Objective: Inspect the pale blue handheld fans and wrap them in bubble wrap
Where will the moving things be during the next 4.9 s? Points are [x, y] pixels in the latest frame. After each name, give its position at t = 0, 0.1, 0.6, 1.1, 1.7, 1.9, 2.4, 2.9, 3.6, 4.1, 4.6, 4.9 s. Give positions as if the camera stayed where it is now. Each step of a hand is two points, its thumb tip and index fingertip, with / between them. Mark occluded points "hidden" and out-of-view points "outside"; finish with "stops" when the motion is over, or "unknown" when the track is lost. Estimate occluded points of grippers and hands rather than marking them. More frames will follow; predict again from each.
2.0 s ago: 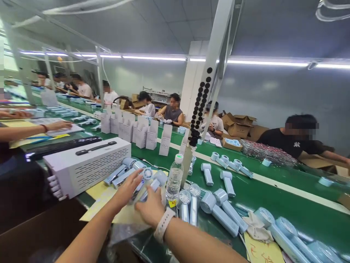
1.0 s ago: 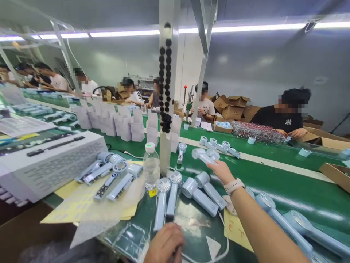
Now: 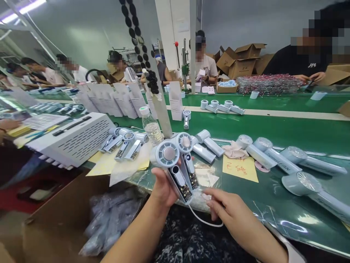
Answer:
pale blue handheld fan: [174, 169] [175, 172] [172, 171] [167, 174] [172, 182] [172, 184] [171, 189] [186, 207] [190, 210] [181, 205] [182, 185] [197, 185]
pale blue handheld fan: [188, 159] [188, 160] [186, 163] [182, 166] [184, 167] [184, 166] [185, 178] [207, 205] [206, 212] [202, 206] [221, 183] [234, 185]
pale pink wiping cloth: [235, 150] [235, 150] [235, 150] [235, 150] [235, 150] [235, 150] [235, 150] [232, 149] [210, 180] [220, 161] [236, 154] [236, 154]
white charging cable: [203, 221] [199, 219] [192, 219] [194, 227] [188, 229] [191, 232] [223, 197] [223, 197] [223, 197] [223, 197] hidden hidden
left hand: [154, 173]/[181, 167] [156, 169]/[183, 168] [157, 168]/[183, 171] [150, 167]/[177, 173] [154, 188]/[186, 183] [156, 193]/[189, 186] [153, 184]/[179, 189] [170, 186]/[196, 212] [176, 190]/[202, 212] [169, 183]/[190, 212] [186, 189]/[195, 171] [202, 205]/[207, 180]
right hand: [207, 200]/[203, 205] [201, 208]/[203, 220] [192, 203]/[197, 221] [196, 202]/[196, 217] [201, 198]/[199, 215] [198, 195]/[198, 213] [239, 153]/[235, 154] [237, 153]/[233, 157] [202, 190]/[198, 174] [216, 150]/[214, 155] [216, 210]/[211, 178] [229, 198]/[222, 182]

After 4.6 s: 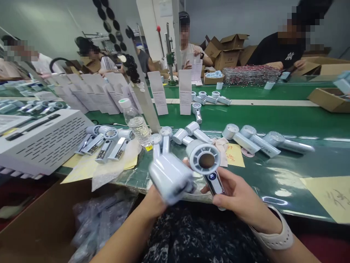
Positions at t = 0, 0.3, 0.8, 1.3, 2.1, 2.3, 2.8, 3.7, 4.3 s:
pale blue handheld fan: [171, 180] [185, 178] [191, 176] [187, 173] [185, 176] [187, 175] [195, 186] [203, 191] [205, 190]
pale blue handheld fan: [210, 173] [222, 173] [219, 175] [221, 178] [224, 178] [223, 176] [224, 189] [237, 191] [230, 191]
left hand: [175, 183]/[185, 164] [193, 197]/[197, 172] [195, 194]/[200, 168] [193, 182]/[192, 168] [192, 183]/[195, 175] [195, 183]/[192, 170] [188, 184]/[190, 172] [198, 204]/[206, 174] [201, 200]/[208, 174]
right hand: [206, 200]/[201, 169] [219, 186]/[212, 171] [216, 184]/[211, 175] [220, 182]/[212, 181] [222, 179]/[214, 184] [223, 178]/[215, 177] [230, 181]/[216, 176] [245, 176]/[233, 169] [230, 176]/[223, 168]

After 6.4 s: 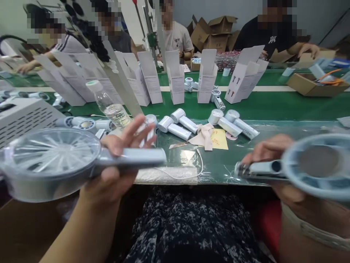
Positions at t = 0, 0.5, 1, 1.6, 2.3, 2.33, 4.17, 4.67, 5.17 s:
pale blue handheld fan: [85, 161] [211, 147] [324, 137] hidden hidden hidden hidden hidden hidden
pale blue handheld fan: hidden [227, 139] [337, 122] hidden hidden hidden hidden hidden hidden
pale blue handheld fan: [174, 129] [174, 129] [172, 127] [173, 127] [152, 167] [149, 168] [170, 190] [175, 203] [148, 196]
pale blue handheld fan: [218, 100] [218, 100] [218, 100] [231, 101] [161, 150] [160, 149] [189, 194] [191, 205] [167, 198]
pale pink wiping cloth: [203, 136] [203, 136] [203, 136] [203, 136] [203, 136] [203, 136] [204, 136] [175, 172] [163, 136]
left hand: [130, 170]/[136, 153] [216, 157]/[207, 125] [167, 124]/[156, 120] [167, 125]/[165, 115] [136, 155]/[164, 149] [132, 156]/[161, 149] [158, 164]/[177, 199] [170, 169]/[200, 197] [133, 172]/[156, 206]

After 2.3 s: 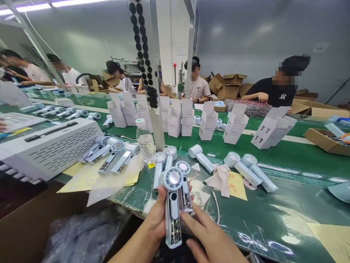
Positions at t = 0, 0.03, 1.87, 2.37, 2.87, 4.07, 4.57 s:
pale blue handheld fan: [173, 203] [171, 204] [191, 238] [194, 259] [167, 240] [166, 204] [158, 204]
pale blue handheld fan: [184, 186] [183, 185] [215, 250] outside [190, 248] [182, 190] [178, 193]
pale pink wiping cloth: [220, 179] [220, 179] [232, 183] [203, 215] [191, 171] stops
white charging cable: [218, 216] [218, 216] [218, 216] [218, 216] [218, 216] outside outside
left hand: [162, 187]/[185, 185] [159, 187]/[182, 184] [183, 203]/[197, 252] [192, 211]/[222, 258] [159, 206]/[174, 255] [144, 203]/[177, 201] [139, 193]/[169, 202]
right hand: [192, 237]/[180, 209] [195, 227]/[185, 204] [238, 181]/[217, 183] [194, 227]/[189, 217] [196, 162]/[200, 153] [184, 239]/[189, 260] [186, 239]/[186, 259]

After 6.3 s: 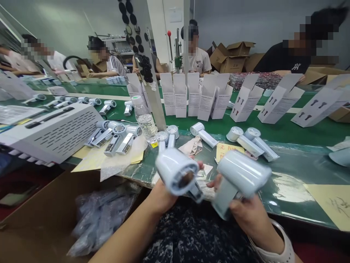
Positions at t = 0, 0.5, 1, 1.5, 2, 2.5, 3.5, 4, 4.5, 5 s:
pale blue handheld fan: [179, 175] [185, 172] [188, 172] [188, 174] [191, 175] [188, 174] [188, 176] [187, 175] [192, 182] [199, 184]
pale blue handheld fan: [237, 183] [228, 177] [224, 177] [225, 180] [223, 179] [223, 178] [220, 180] [222, 182] [220, 187] [225, 186]
left hand: [182, 175]/[194, 163] [196, 188]/[197, 166] [196, 189]/[197, 167] [196, 180]/[197, 167] [198, 183]/[199, 177] [194, 182]/[198, 172] [193, 172]/[192, 172] [193, 182]/[193, 172] [188, 174]/[194, 170] [197, 186]/[198, 173]
right hand: [221, 197]/[214, 182] [226, 189]/[217, 175] [222, 185]/[212, 180] [223, 181]/[212, 181] [222, 179]/[212, 179] [222, 179]/[211, 178] [218, 177]/[210, 185] [227, 175]/[214, 178] [227, 181]/[211, 175] [232, 177]/[216, 173]

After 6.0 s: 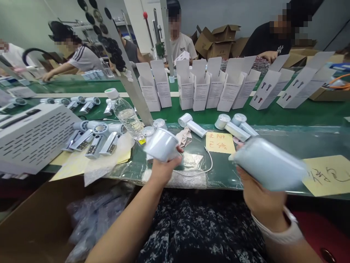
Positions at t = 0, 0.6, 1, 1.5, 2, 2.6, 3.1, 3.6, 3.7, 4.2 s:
pale blue handheld fan: [164, 148] [173, 149] [174, 150] [174, 151] [169, 154] [176, 146] [179, 145] [181, 147] stops
pale blue handheld fan: hidden [230, 152] [229, 152] [228, 152] [226, 152] [226, 153] [226, 156] [274, 180] [224, 151] [230, 154]
left hand: [184, 158]/[179, 149] [187, 156]/[181, 147] [179, 150]/[181, 147] [183, 163]/[181, 149] [190, 165]/[188, 153] [188, 157]/[183, 145] [180, 142]/[185, 142] [182, 144]/[186, 143] [183, 144]/[186, 143] [188, 148]/[187, 145]

